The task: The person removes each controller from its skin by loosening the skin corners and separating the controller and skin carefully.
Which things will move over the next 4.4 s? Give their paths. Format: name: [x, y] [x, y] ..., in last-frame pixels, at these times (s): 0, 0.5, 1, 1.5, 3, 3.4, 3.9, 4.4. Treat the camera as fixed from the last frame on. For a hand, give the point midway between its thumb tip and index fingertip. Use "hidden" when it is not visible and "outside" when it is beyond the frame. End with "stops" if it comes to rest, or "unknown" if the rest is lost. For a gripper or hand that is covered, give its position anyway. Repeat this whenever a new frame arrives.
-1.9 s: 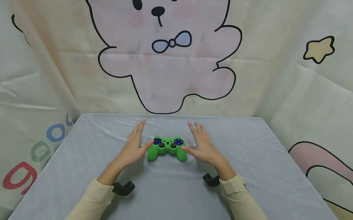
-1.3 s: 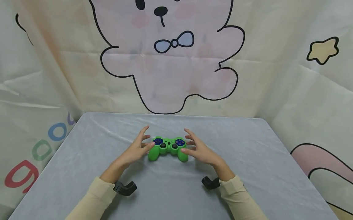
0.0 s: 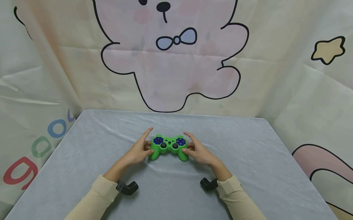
blue game controller: [169, 144] [169, 145] [169, 146] [170, 149] [170, 153] stops
green silicone controller skin: [169, 147] [169, 148] [169, 149] [169, 151] [169, 156] stops
left hand: [154, 140] [154, 141] [156, 137] [160, 138] [162, 147] [163, 147] [160, 147] [159, 145]
right hand: [186, 142] [185, 141] [184, 146] [183, 148] [182, 152] stops

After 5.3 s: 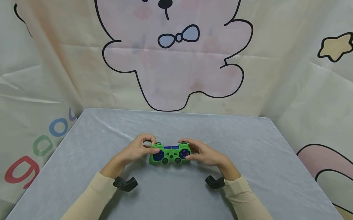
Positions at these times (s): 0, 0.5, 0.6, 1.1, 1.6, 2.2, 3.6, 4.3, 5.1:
blue game controller: [172, 152] [171, 151] [171, 150] [171, 150] [171, 149] [172, 151] [172, 157] [170, 160] [171, 153]
green silicone controller skin: [171, 155] [171, 153] [171, 153] [171, 153] [171, 152] [171, 154] [171, 159] [169, 163] [171, 155]
right hand: [183, 151] [184, 150] [184, 150] [184, 149] [185, 147] [185, 143] [187, 155] [188, 161] [191, 155]

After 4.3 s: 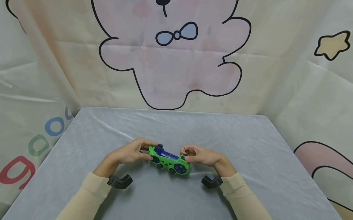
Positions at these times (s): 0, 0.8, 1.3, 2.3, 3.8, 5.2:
blue game controller: [168, 159] [170, 152] [170, 149] [169, 145] stops
green silicone controller skin: [168, 161] [169, 154] [170, 152] [169, 148] stops
left hand: [159, 153] [157, 147] [158, 146] [157, 143] [166, 154] [166, 153]
right hand: [186, 159] [190, 153] [192, 151] [184, 143] [181, 147] [180, 145]

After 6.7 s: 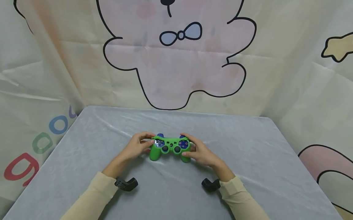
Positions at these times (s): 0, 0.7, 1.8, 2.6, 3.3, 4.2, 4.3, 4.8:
left hand: [157, 140] [160, 145] [159, 146] [163, 148] stops
right hand: [183, 144] [184, 145] [185, 142] [181, 150] [182, 150] [179, 155] [180, 155] [183, 155]

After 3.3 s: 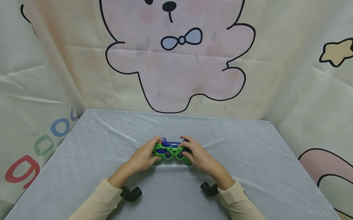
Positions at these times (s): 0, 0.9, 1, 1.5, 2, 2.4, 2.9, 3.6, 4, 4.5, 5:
right hand: [182, 152] [180, 158] [180, 157] [183, 158] [186, 148] [189, 150] [188, 150] [187, 147] [189, 151] [190, 144] [188, 145]

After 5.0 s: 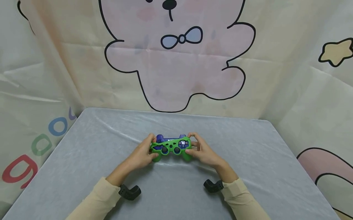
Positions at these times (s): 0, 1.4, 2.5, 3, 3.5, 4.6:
left hand: [159, 151] [161, 148] [167, 149] [162, 144] [159, 147] [158, 143]

